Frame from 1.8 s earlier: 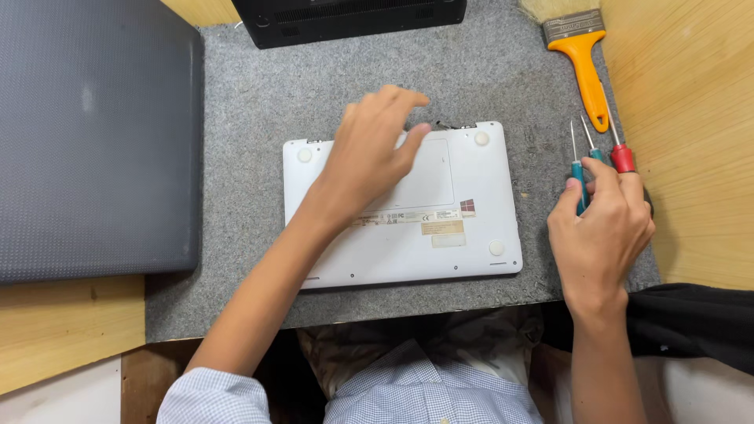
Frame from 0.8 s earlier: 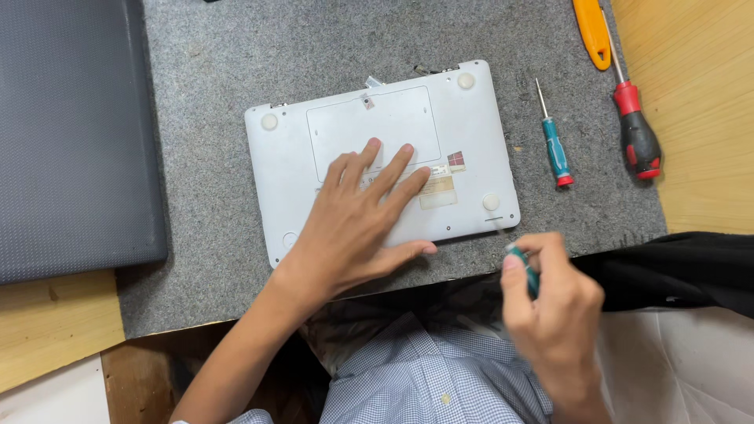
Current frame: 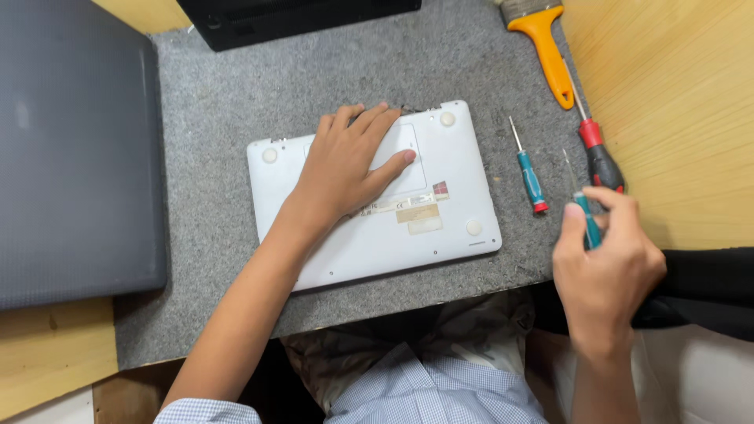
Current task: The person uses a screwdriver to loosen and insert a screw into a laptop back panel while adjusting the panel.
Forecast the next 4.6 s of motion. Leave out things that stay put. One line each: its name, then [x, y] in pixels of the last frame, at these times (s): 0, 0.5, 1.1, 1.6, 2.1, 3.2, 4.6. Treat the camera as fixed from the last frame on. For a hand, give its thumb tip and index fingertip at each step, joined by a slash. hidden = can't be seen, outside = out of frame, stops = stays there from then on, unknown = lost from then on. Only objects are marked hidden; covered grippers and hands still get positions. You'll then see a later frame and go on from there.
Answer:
small teal screwdriver with red cap: [588, 221] [548, 163] [554, 195] stops
small teal screwdriver with red cap: [531, 180] [529, 172] [507, 315] [504, 323] [508, 318] [485, 309] [518, 309]
left hand: [411, 161]/[399, 121] [410, 161]/[397, 126] [412, 157]/[396, 125] [410, 158]/[396, 125] [413, 161]/[397, 124] [408, 287]/[422, 188] [402, 275]/[382, 223]
right hand: [578, 214]/[590, 201] [513, 179]/[537, 170] [501, 311]/[508, 315] [499, 319]/[502, 325] [496, 306]/[509, 322] [468, 295]/[475, 309] [508, 288]/[512, 295]

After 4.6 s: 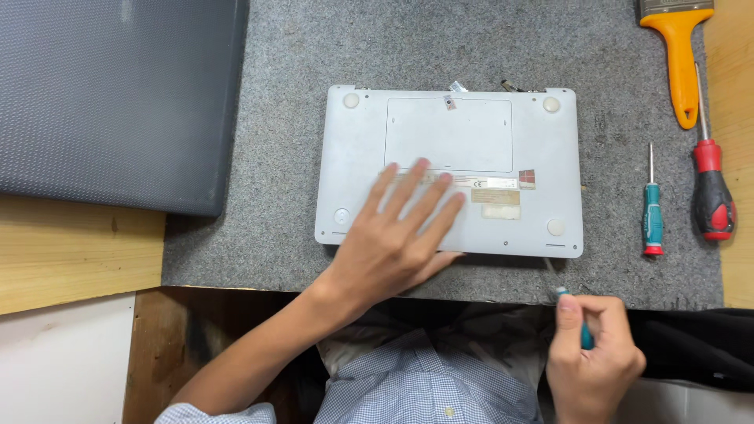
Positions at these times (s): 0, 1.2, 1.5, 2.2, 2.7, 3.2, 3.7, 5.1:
white laptop with back panel: [449, 172] [428, 194] [431, 196] [436, 194] stops
small teal screwdriver with red cap: [653, 217] [653, 217] [669, 212] [633, 75] [626, 64] [634, 70] [627, 62] [619, 59]
small teal screwdriver with red cap: [580, 327] [596, 195] stops
left hand: [465, 262]/[461, 202] [421, 296]/[405, 237] [442, 238]/[419, 216] [601, 117]/[605, 113] [592, 110]/[583, 117] [615, 70]/[712, 35] [660, 57]/[644, 54] [647, 67]/[656, 66]
right hand: [572, 303]/[573, 311] [632, 193]/[665, 167] [672, 248]/[702, 206] [641, 67]/[664, 27] [599, 70]/[637, 57] [622, 78]/[634, 60] [596, 83]/[599, 85] [591, 93]/[584, 70]

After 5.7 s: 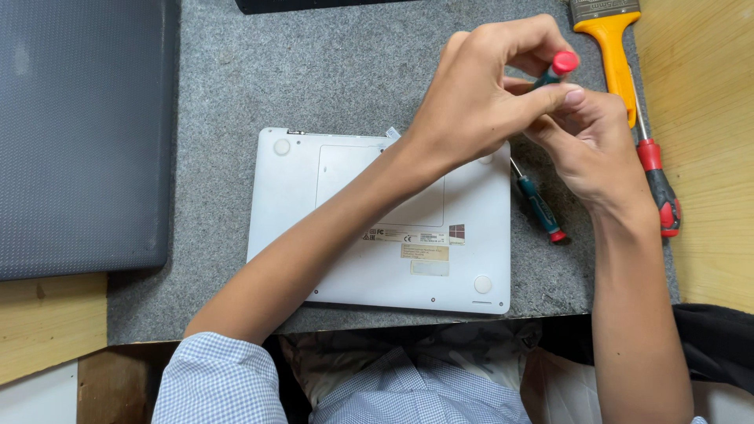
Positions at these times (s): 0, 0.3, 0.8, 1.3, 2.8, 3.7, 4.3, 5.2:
small teal screwdriver with red cap: [548, 79] [549, 79] [540, 75] [527, 103] [554, 95] [639, 56] [538, 108] [538, 108]
small teal screwdriver with red cap: [540, 208] [540, 208] [540, 208] [540, 208] [540, 208] [540, 208] [560, 219] [598, 241]
left hand: [575, 100]/[561, 86] [588, 102]/[589, 65] [583, 99]/[537, 74] [553, 127]/[635, 82] [572, 115]/[546, 99] [494, 311]/[555, 137] [451, 304]/[473, 289] [472, 314]/[472, 306]
right hand: [519, 117]/[502, 93] [530, 107]/[580, 139] [523, 114]/[553, 108] [526, 130]/[525, 101] [526, 124]/[558, 100] [619, 73]/[619, 63] [556, 220]/[565, 202] [592, 237]/[590, 216]

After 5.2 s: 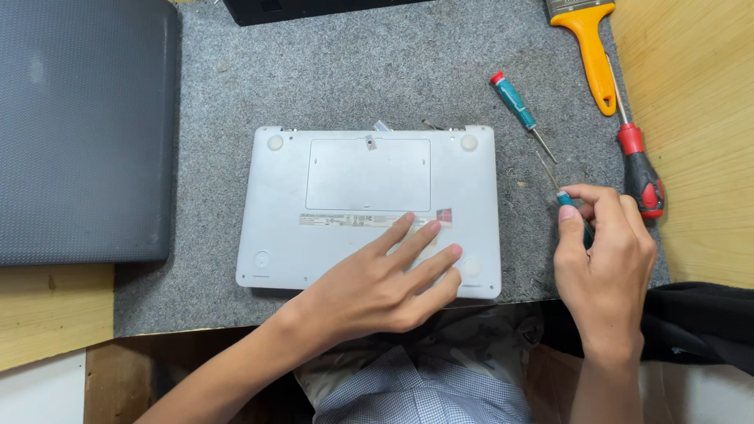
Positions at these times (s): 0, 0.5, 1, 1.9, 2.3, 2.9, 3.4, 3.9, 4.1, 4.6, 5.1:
small teal screwdriver with red cap: [578, 221] [587, 147] [557, 93] [532, 77] [529, 69] [535, 64] [542, 81] [536, 70] [517, 80] [524, 89] [605, 106]
left hand: [453, 292]/[452, 284] [456, 318]/[466, 238] [441, 141]/[460, 134] [553, 65]/[582, 31] [552, 74]/[576, 46] [546, 72]/[568, 64] [545, 104]/[576, 36] [540, 89]/[575, 61] [556, 95]/[510, 75] [561, 108]/[512, 91] [409, 334]/[504, 227]
right hand: [572, 218]/[570, 198] [572, 157]/[609, 118] [528, 100]/[607, 13] [515, 92]/[539, 73] [504, 107]/[514, 80] [513, 100]/[524, 96] [505, 106]/[498, 113] [508, 110]/[508, 101] [494, 121]/[512, 109] [494, 131]/[506, 107] [589, 128]/[601, 121]

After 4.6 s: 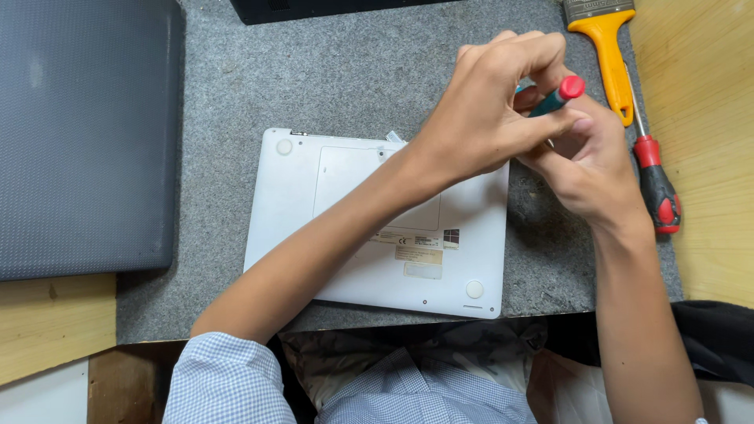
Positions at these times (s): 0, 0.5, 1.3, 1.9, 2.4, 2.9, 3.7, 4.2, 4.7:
white laptop with back panel: [378, 221] [384, 220] [387, 217] [392, 215] [445, 240] [438, 247] [427, 245] [408, 252] [408, 252]
small teal screwdriver with red cap: [523, 86] [523, 86] [523, 86] [523, 86] [520, 82] [301, 97] [277, 111] [254, 116] [254, 107]
small teal screwdriver with red cap: [549, 102] [629, 118] [558, 127] stops
left hand: [590, 126]/[538, 107] [419, 346]/[520, 242] [482, 273]/[479, 277] [319, 185]/[314, 143] [349, 197]/[336, 143] [308, 148]/[325, 130] [309, 152]/[326, 144] [286, 106]/[299, 56] [303, 112]/[293, 98]
right hand: [513, 143]/[527, 118] [611, 140]/[624, 133] [514, 279]/[510, 241] [649, 170]/[632, 129] [524, 103]/[541, 88] [329, 104]/[331, 88] [317, 114]/[320, 99] [306, 115]/[300, 97] [301, 124]/[318, 126]

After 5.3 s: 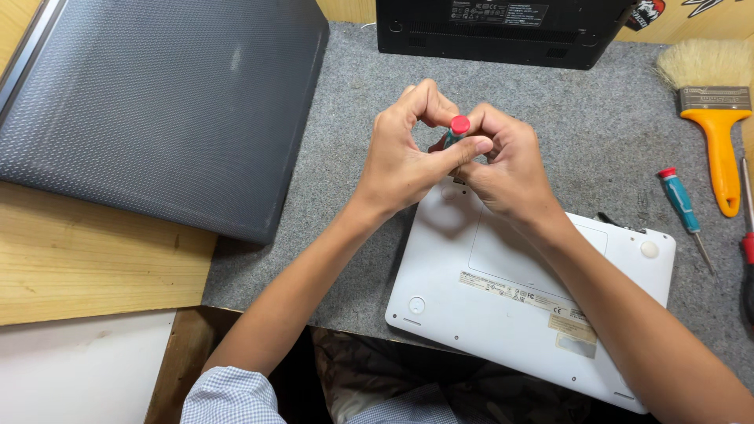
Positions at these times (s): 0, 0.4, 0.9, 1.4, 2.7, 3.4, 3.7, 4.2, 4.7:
white laptop with back panel: [533, 286] [533, 286] [533, 286] [533, 286] [550, 280] [557, 282] [555, 279] [538, 243] [536, 247]
small teal screwdriver with red cap: [452, 138] [445, 123] [439, 125] [450, 131] [706, 182] [714, 194] [714, 194] [714, 194] [717, 180]
left hand: [487, 147]/[460, 136] [462, 136]/[451, 125] [466, 133]/[437, 128] [468, 147]/[443, 127] [474, 366]/[535, 292] [465, 281]/[429, 224] [442, 274]/[434, 253] [459, 316]/[439, 243] [473, 335]/[480, 253]
right hand: [435, 164]/[452, 148] [440, 161]/[444, 146] [435, 170]/[438, 144] [437, 169]/[428, 144] [708, 210]/[725, 179] [641, 353]/[673, 325] [641, 333]/[667, 318] [725, 218]/[730, 189] [660, 197]/[694, 185]

